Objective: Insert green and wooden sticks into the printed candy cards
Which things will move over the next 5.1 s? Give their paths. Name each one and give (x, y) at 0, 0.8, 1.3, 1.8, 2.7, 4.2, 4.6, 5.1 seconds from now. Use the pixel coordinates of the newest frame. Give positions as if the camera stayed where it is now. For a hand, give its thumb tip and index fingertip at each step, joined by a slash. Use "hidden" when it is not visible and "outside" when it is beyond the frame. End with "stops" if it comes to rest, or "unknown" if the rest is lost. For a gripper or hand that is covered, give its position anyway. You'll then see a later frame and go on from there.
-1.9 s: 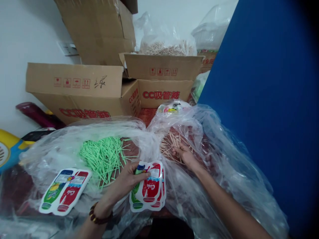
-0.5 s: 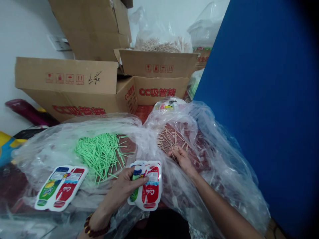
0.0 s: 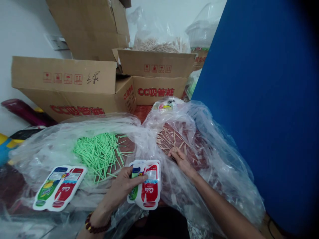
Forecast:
printed cola and lemon candy card: (146, 185) (158, 187) (157, 181) (152, 171) (149, 170) (145, 177) (148, 182) (151, 183)
bunch of wooden sticks: (173, 152) (175, 151) (169, 155) (157, 164) (156, 162) (149, 168) (154, 173) (157, 175)
single wooden stick: hidden hidden hidden hidden hidden (171, 145) (160, 151) (155, 153)
left hand: (148, 177)/(149, 177) (164, 178)/(162, 177) (161, 175)/(161, 174) (156, 165)/(156, 163) (153, 164)/(153, 163) (151, 172)/(149, 168) (153, 177)/(152, 170) (155, 179)/(154, 172)
right hand: (172, 150)/(171, 154) (174, 147)/(173, 147) (166, 156)/(163, 149) (160, 163)/(156, 152) (154, 170)/(154, 164) (170, 148)/(167, 140) (160, 147)/(158, 139) (156, 153)/(156, 146)

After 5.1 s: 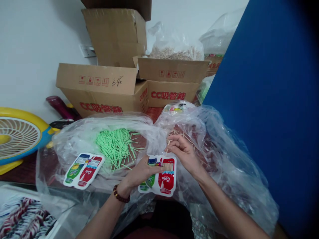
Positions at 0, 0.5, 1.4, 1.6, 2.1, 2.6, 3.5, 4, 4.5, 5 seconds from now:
printed cola and lemon candy card: (161, 175) (161, 173) (152, 171) (154, 174) (152, 178) stops
printed cola and lemon candy card: (84, 170) (84, 170) (84, 170) (84, 170) (84, 170) (84, 170) (81, 171) (78, 171) (74, 170) (69, 171)
bunch of wooden sticks: (168, 167) (168, 165) (157, 163) hidden hidden hidden hidden hidden hidden hidden
left hand: (167, 169)/(165, 164) (168, 168)/(166, 166) (143, 167)/(141, 152) (145, 168)/(148, 154) (86, 169)/(86, 164) (79, 166)/(75, 162) (74, 163)/(72, 163) (70, 164)/(68, 166) (68, 162)/(68, 164) (68, 163)/(68, 164)
right hand: (169, 147)/(169, 141) (167, 153)/(161, 158) unknown

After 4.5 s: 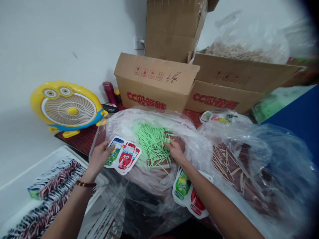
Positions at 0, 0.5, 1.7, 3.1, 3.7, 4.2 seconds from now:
printed cola and lemon candy card: (121, 154) (119, 155) (157, 196) (175, 197) (172, 185) (178, 181)
bunch of green sticks: (167, 141) (168, 140) (156, 166) (177, 167) (167, 178) (171, 176)
left hand: (116, 145)/(114, 146) (117, 146)/(115, 146) (156, 173)/(150, 180) (167, 178)/(167, 181) (164, 170)/(165, 174) (175, 175)/(174, 172)
right hand: (165, 143)/(163, 143) (167, 141)/(165, 142) (163, 171)/(159, 170) (176, 169)/(172, 158) (176, 176)/(172, 176) (183, 174)/(181, 175)

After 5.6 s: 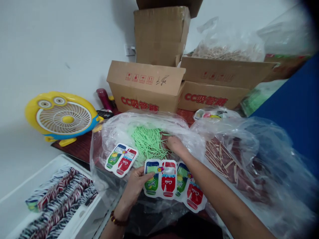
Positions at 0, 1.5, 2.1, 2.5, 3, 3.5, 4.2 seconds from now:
printed cola and lemon candy card: (160, 179) (180, 185) (176, 187) (179, 189) (195, 186) (197, 178) (199, 170)
bunch of green sticks: (152, 170) (171, 172) hidden hidden hidden hidden hidden
left hand: (155, 173)/(156, 171) (175, 176)/(175, 171) (180, 177)/(176, 169) (184, 180)/(181, 180) (200, 181)/(197, 183) unknown

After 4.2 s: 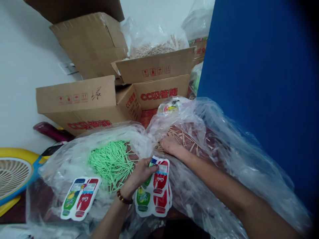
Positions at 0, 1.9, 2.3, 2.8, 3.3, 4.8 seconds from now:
printed cola and lemon candy card: (156, 175) (157, 199) (165, 198) (161, 193) (157, 186) (149, 188)
bunch of wooden sticks: hidden (179, 149) (176, 158) (171, 165) (160, 181) (154, 180)
left hand: (158, 168)/(159, 170) (158, 191)/(160, 191) (164, 190)/(166, 189) (160, 189)/(163, 186) (156, 181)/(159, 176) (146, 182)/(146, 172)
right hand: (162, 145)/(161, 145) (181, 144)/(179, 146) (176, 154)/(174, 151) (166, 168)/(163, 166) (163, 173)/(155, 162) (156, 178)/(162, 178)

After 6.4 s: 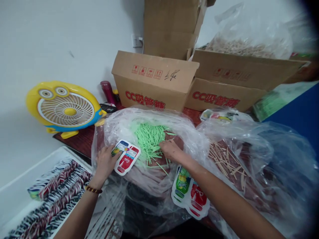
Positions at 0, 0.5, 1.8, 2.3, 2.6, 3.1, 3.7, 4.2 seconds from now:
printed cola and lemon candy card: (125, 157) (123, 157) (119, 155) (119, 156) (119, 158) (151, 183) (158, 186) (167, 193)
bunch of green sticks: hidden (161, 147) (161, 148) (160, 151) (164, 145) (160, 150) (166, 154) (175, 156)
left hand: (120, 151)/(115, 146) (118, 148)/(115, 145) (116, 147)/(114, 145) (115, 146)/(114, 147) (117, 148)/(115, 147) (149, 162)/(145, 167) (154, 166)/(147, 174) (161, 170)/(158, 178)
right hand: (163, 149)/(161, 150) (159, 148)/(158, 149) (157, 149)/(156, 152) (158, 150)/(157, 152) (162, 142)/(161, 141) (157, 152)/(156, 155) (164, 156)/(165, 158) (174, 151)/(172, 150)

